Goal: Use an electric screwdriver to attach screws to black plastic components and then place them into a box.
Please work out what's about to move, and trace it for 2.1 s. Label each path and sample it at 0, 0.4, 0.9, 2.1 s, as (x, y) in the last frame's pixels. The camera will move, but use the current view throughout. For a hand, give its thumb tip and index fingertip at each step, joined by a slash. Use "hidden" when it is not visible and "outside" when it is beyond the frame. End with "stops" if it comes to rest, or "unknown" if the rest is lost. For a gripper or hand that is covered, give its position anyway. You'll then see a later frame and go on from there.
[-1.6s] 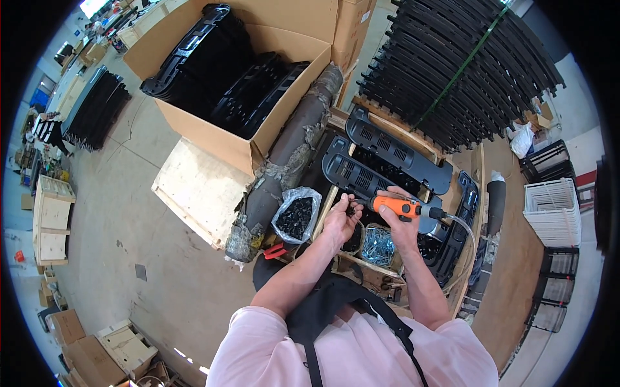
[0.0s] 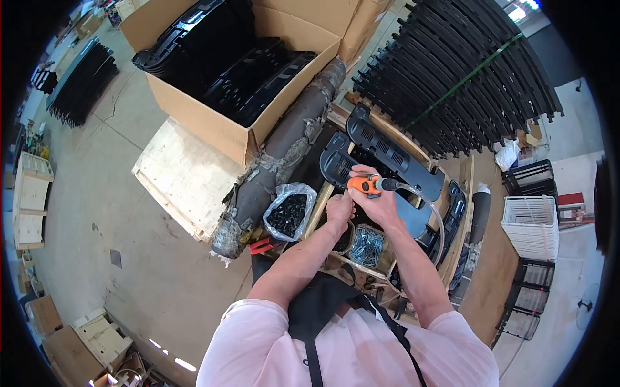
orange electric screwdriver: (369, 185) (412, 191) (405, 227) (436, 216)
black plastic vented panel: (374, 192) (364, 195) (354, 224) (360, 223)
left hand: (349, 188)/(353, 201) (346, 195)/(346, 209) (329, 231)/(333, 240) (387, 183)/(391, 190)
right hand: (355, 191)/(358, 174) (397, 189)/(406, 174) (395, 225)/(405, 211) (428, 213)/(437, 199)

